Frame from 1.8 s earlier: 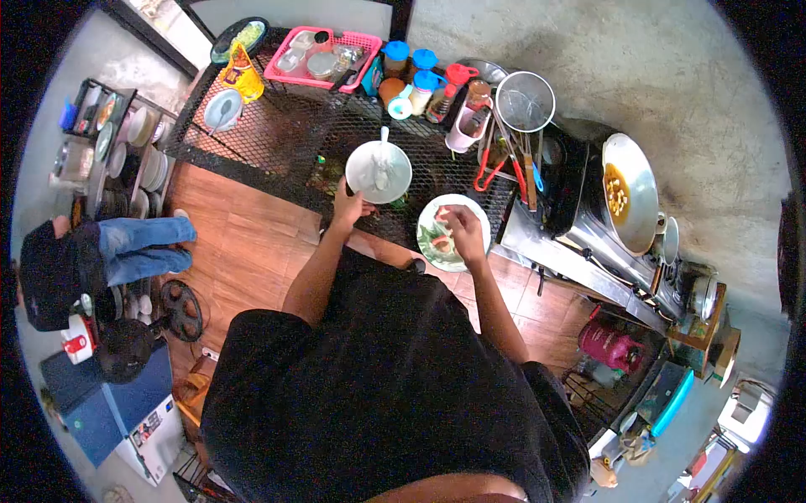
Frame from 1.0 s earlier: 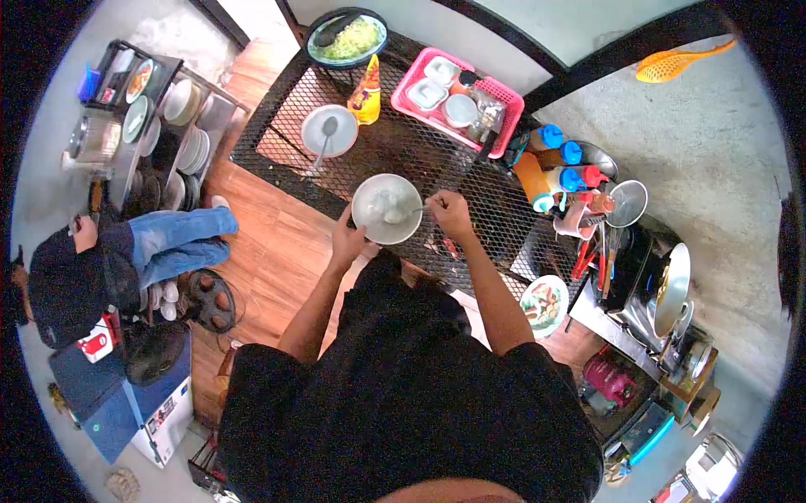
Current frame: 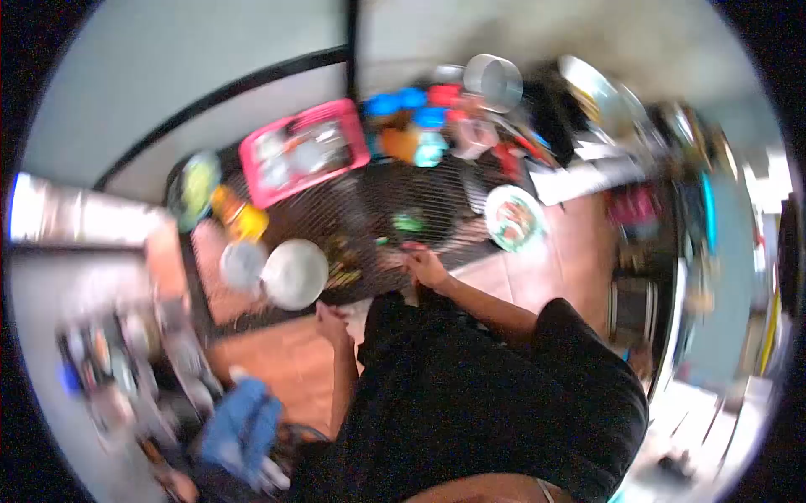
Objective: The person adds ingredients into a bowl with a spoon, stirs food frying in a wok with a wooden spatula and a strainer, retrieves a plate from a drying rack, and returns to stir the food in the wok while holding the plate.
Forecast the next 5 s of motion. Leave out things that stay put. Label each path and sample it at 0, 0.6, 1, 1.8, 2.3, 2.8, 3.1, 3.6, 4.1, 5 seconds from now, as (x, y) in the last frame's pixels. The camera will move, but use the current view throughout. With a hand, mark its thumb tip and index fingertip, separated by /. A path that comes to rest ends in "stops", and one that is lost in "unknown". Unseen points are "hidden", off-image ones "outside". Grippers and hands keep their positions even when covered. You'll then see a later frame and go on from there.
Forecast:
left hand: (320, 303)/(333, 309) (597, 307)/(595, 295) (648, 323)/(653, 318) (622, 346)/(631, 333) (643, 301)/(638, 321) (622, 310)/(623, 301) (644, 314)/(636, 326) (643, 364)/(651, 352) (610, 299)/(608, 297) (533, 256)/(529, 251)
right hand: (402, 257)/(397, 249) (608, 314)/(611, 294) (655, 360)/(660, 340) (624, 332)/(622, 317) (635, 327)/(632, 308) (640, 325)/(636, 305) (634, 326)/(634, 316) (640, 346)/(636, 334) (656, 324)/(650, 326) (592, 276)/(588, 280)

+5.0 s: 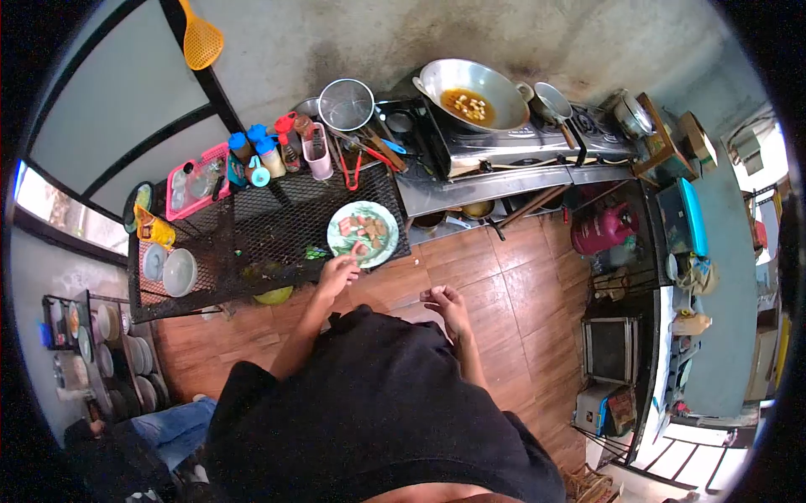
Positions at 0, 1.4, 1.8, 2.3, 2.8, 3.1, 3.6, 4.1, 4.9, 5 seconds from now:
wire mesh strainer with wooden handle: (346, 106) (348, 99) (350, 106) (394, 74) (513, 78) (512, 87) (476, 85) (484, 91) (495, 82) (499, 81)
left hand: (354, 263)/(356, 259) (381, 166)/(386, 169) (375, 171)/(376, 171) (372, 189)/(373, 190) (340, 245)/(343, 243) (361, 246)/(357, 242) (383, 244)/(380, 242) (392, 238)/(390, 234) (382, 249)/(380, 245) (383, 249)/(379, 245)
right hand: (437, 288)/(432, 294) (398, 151)/(401, 144) (403, 153)/(406, 141) (436, 160)/(432, 158) (552, 140)/(554, 128) (549, 126)/(548, 118) (531, 126)/(527, 114) (543, 132)/(534, 115) (545, 124)/(541, 113) (547, 124)/(543, 112)

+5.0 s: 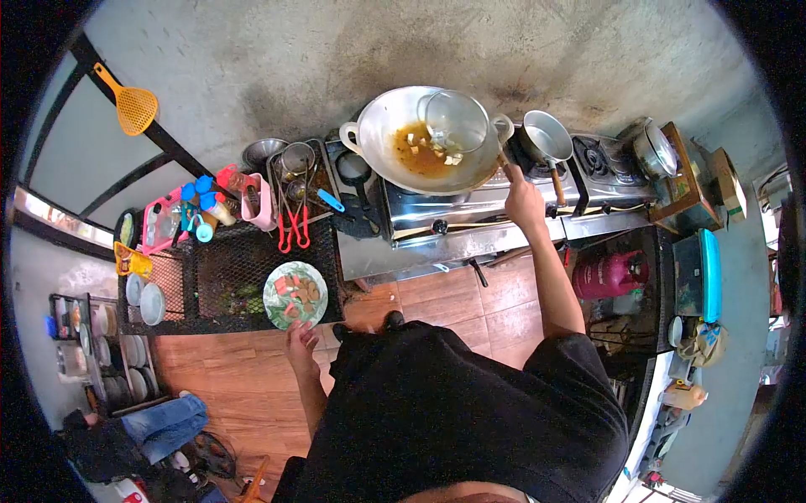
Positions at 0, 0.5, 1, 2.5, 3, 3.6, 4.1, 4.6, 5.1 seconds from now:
wire mesh strainer with wooden handle: (456, 122) (442, 124) (446, 126) (423, 132) (428, 137) (408, 138) (388, 137) (375, 154) (391, 138)
left hand: (296, 329)/(298, 322) (298, 320)/(300, 314) (299, 320)/(301, 314) (306, 324)/(308, 318) (309, 310)/(314, 304) (281, 314)/(287, 308) (217, 326)/(222, 320) (213, 308)/(220, 305) (198, 310)/(204, 307)
right hand: (514, 188)/(510, 169) (500, 188)/(499, 170) (500, 183)/(496, 169) (494, 187)/(489, 172) (498, 200)/(497, 178) (467, 209)/(472, 190) (422, 233)/(432, 218) (403, 251)/(414, 233) (411, 226)/(425, 213)

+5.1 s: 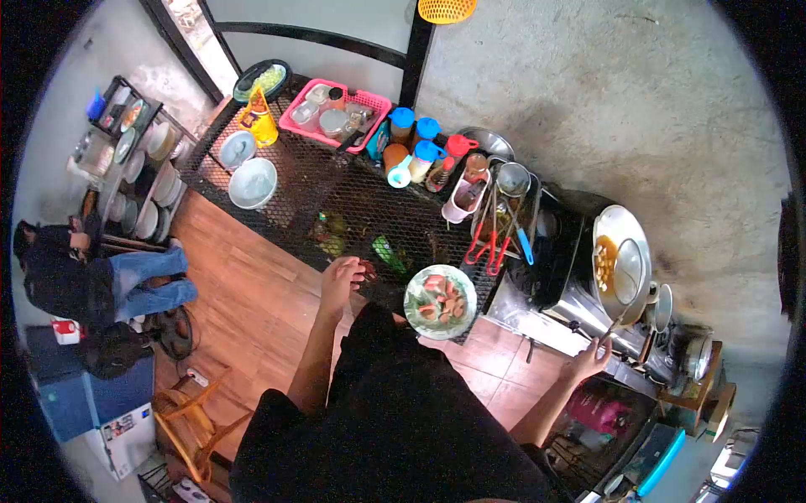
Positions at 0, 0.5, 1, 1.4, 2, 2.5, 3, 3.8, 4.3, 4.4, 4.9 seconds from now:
wire mesh strainer with wooden handle: (628, 273) (617, 267) (620, 281) (620, 280) (617, 273) (611, 277) (621, 301) (626, 305) (636, 279) (635, 276) (650, 291)
small clear plastic packet: (356, 117) (356, 117) (354, 106) (330, 82) (354, 112) stops
left hand: (353, 260)/(357, 258) (348, 118)/(349, 112) (346, 102)/(345, 97) (319, 77)/(314, 76) (330, 110)/(328, 104) (366, 210)/(368, 206) (395, 294)/(393, 287) (409, 330)/(404, 328) (437, 346)/(436, 343) (438, 345)/(436, 343) (501, 359)/(499, 356)
right hand: (597, 339)/(608, 336) (578, 332)/(590, 334) (574, 345)/(586, 352) (573, 349)/(585, 352) (570, 345)/(583, 346) (584, 360)/(598, 355) (619, 362)/(622, 357) (623, 359)/(630, 347) (626, 326)/(633, 316) (626, 329)/(633, 317) (644, 340)/(651, 327)

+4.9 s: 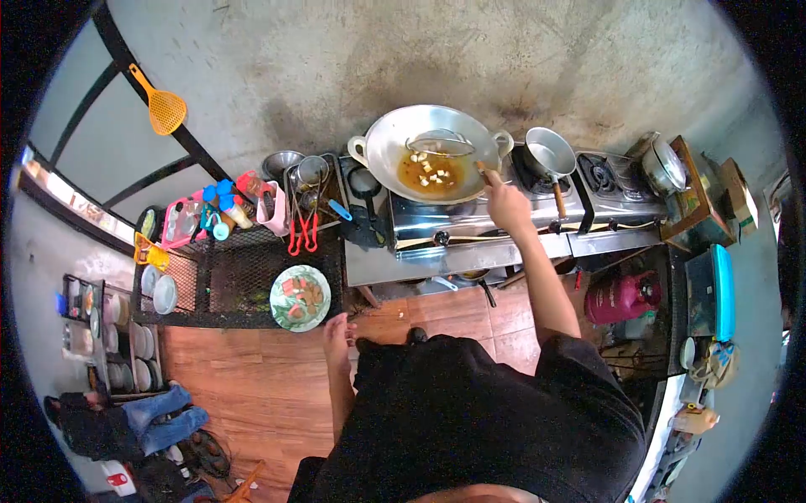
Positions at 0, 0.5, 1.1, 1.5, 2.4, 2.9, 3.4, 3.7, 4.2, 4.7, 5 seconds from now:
wire mesh strainer with wooden handle: (440, 145) (434, 130) (445, 137) (422, 151) (415, 143) (439, 151) (455, 139) (442, 137) (426, 147) (428, 155) (461, 136)
left hand: (342, 318)/(345, 317) (331, 328)/(334, 328) (332, 317)/(335, 315) (317, 289)/(323, 291) (294, 281)/(301, 281) (289, 280)/(295, 280) (291, 280)/(296, 279) (288, 283)/(294, 281) (295, 283)/(300, 283) (293, 286)/(299, 287) (302, 289)/(305, 291)
right hand: (492, 192)/(490, 174) (490, 166)/(488, 155) (508, 183)/(506, 170) (478, 195)/(477, 181) (454, 200)/(453, 195) (472, 208)/(475, 201) (475, 198)/(478, 194) (467, 198)/(468, 193) (451, 205)/(452, 199) (458, 219)/(461, 210) (486, 208)/(491, 196)

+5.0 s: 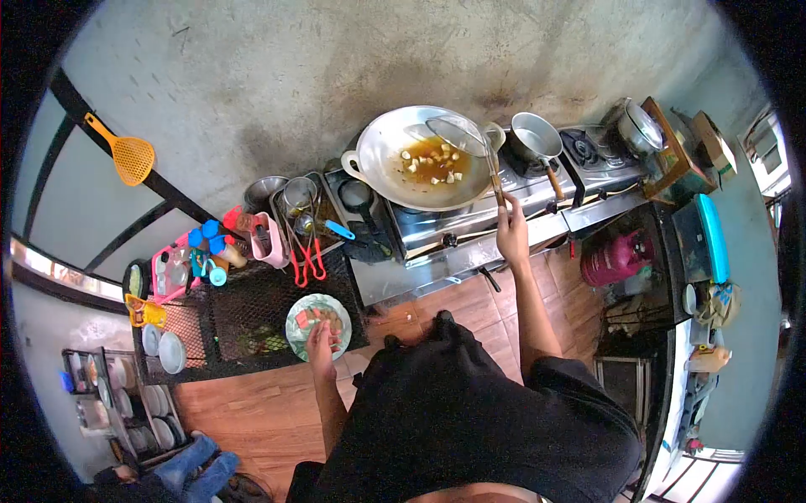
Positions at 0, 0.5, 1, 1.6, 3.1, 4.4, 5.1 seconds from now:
wire mesh strainer with wooden handle: (458, 136) (437, 144) (426, 155) stops
black stove knob: (450, 240) (450, 240) (450, 240) (450, 240) (455, 240) (461, 240) (474, 236)
left hand: (326, 323)/(328, 323) (367, 306)/(368, 305) (402, 327)/(401, 324) (423, 311)/(424, 310) (446, 243)/(446, 250) (441, 241)/(443, 247) (464, 322)/(462, 325)
right hand: (502, 208)/(503, 195) (507, 192)/(504, 178) (513, 179)/(508, 166) (491, 211)/(498, 202) (531, 325)/(533, 316) (528, 327)/(529, 320) (539, 281)/(541, 271)

